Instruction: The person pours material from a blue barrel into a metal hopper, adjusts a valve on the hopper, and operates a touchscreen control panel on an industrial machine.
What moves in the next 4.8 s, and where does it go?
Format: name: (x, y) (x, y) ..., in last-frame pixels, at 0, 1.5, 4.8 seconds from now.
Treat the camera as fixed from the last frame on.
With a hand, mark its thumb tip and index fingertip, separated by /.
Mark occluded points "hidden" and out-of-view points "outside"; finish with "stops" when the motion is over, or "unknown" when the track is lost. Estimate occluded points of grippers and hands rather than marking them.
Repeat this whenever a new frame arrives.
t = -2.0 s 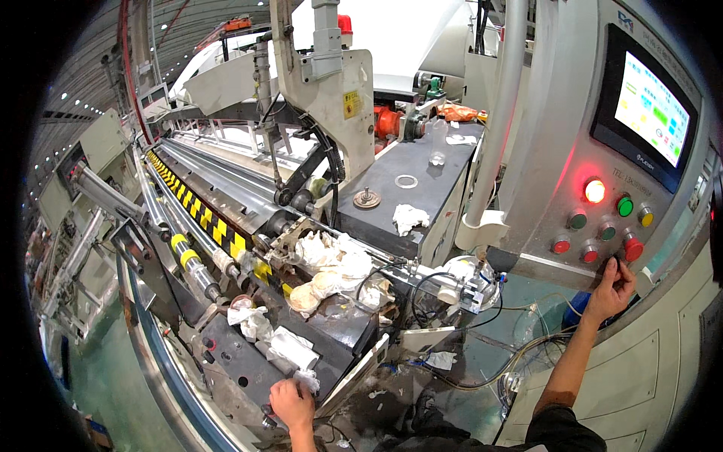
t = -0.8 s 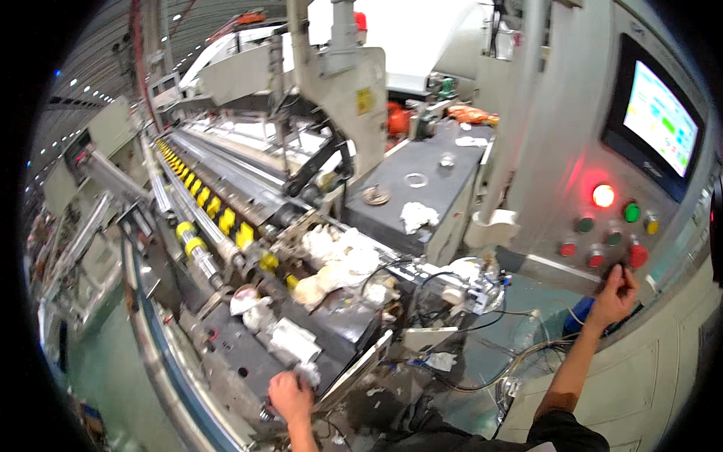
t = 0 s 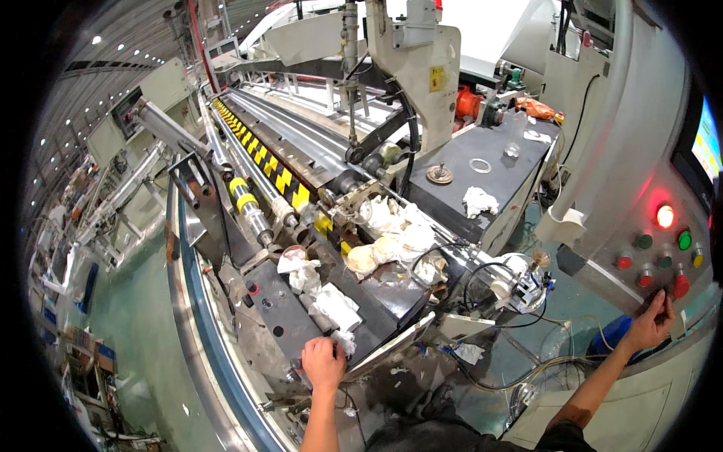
left hand: (338, 346)/(334, 345) (341, 345)/(336, 342) (354, 337)/(346, 333)

